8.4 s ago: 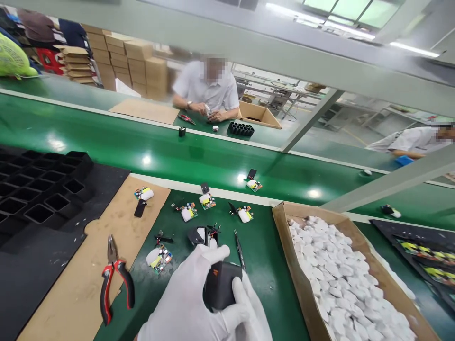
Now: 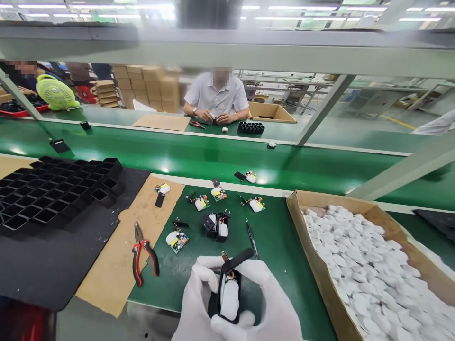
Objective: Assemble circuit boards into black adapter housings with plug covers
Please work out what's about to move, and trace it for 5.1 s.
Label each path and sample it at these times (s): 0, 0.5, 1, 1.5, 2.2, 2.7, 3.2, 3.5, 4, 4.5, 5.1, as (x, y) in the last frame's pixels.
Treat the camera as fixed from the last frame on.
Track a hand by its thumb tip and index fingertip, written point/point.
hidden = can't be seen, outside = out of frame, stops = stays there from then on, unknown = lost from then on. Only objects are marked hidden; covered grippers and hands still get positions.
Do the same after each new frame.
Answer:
black adapter housing with circuit board and plug cover: (225, 296) (222, 291) (244, 269) (243, 269) (238, 281) (240, 287) (240, 292) (239, 291) (235, 284) (244, 283) (246, 280)
left hand: (213, 270)/(216, 280) (227, 304)/(211, 295) (197, 272)/(196, 266) (197, 270)/(198, 269) (240, 297)/(238, 267) (236, 292)/(238, 266) (234, 292)/(236, 262) (230, 291)/(236, 264) (227, 297)/(234, 263) (211, 272)/(210, 254) (211, 278)/(211, 258)
right hand: (218, 318)/(223, 270) (231, 304)/(229, 281) (255, 272)/(236, 251) (244, 277)/(246, 254) (247, 265)/(231, 250) (239, 283)/(240, 280) (238, 273)/(238, 270) (239, 276)/(243, 276) (238, 291)/(240, 274) (244, 283)/(243, 272) (244, 272)/(247, 263)

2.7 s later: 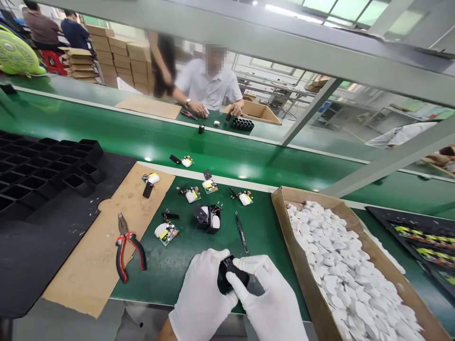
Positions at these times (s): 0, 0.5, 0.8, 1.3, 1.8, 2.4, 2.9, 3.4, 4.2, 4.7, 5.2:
black adapter housing with circuit board and plug cover: (231, 276) (231, 280) (230, 279) (227, 273) (235, 271) (238, 268) (239, 274) (238, 274) (235, 276) (251, 280) hidden
left hand: (226, 280)/(229, 255) (224, 280)/(228, 252) (220, 279)/(228, 254) (217, 285)/(225, 252) (204, 262)/(202, 245) (203, 268)/(203, 249) (203, 269)/(203, 251) (204, 268)/(205, 254) (203, 269)/(205, 257) (203, 268)/(203, 258) (211, 277)/(207, 252)
right hand: (232, 272)/(233, 269) (231, 263)/(231, 260) (232, 266)/(235, 265) (231, 279)/(232, 263) (235, 271)/(235, 261) (236, 261)/(238, 253) (238, 270)/(244, 266) (235, 271)/(237, 267) (234, 273)/(235, 265) (239, 282)/(246, 263) unknown

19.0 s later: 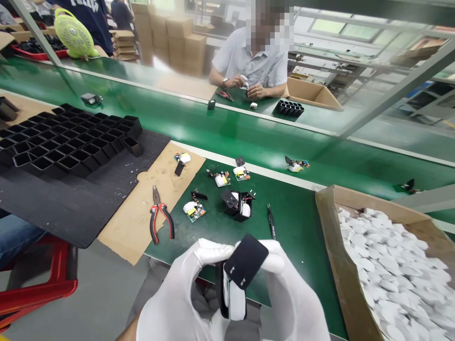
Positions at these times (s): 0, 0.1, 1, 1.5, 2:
black adapter housing with circuit board and plug cover: (230, 290) (231, 291) (244, 301) (235, 269) hidden
left hand: (234, 299)/(232, 255) (231, 298)/(230, 255) (227, 300)/(246, 267) (232, 279)/(234, 246) (248, 272)/(236, 239)
right hand: outside/(233, 253) (252, 333)/(241, 248) (261, 253)/(253, 245) unknown

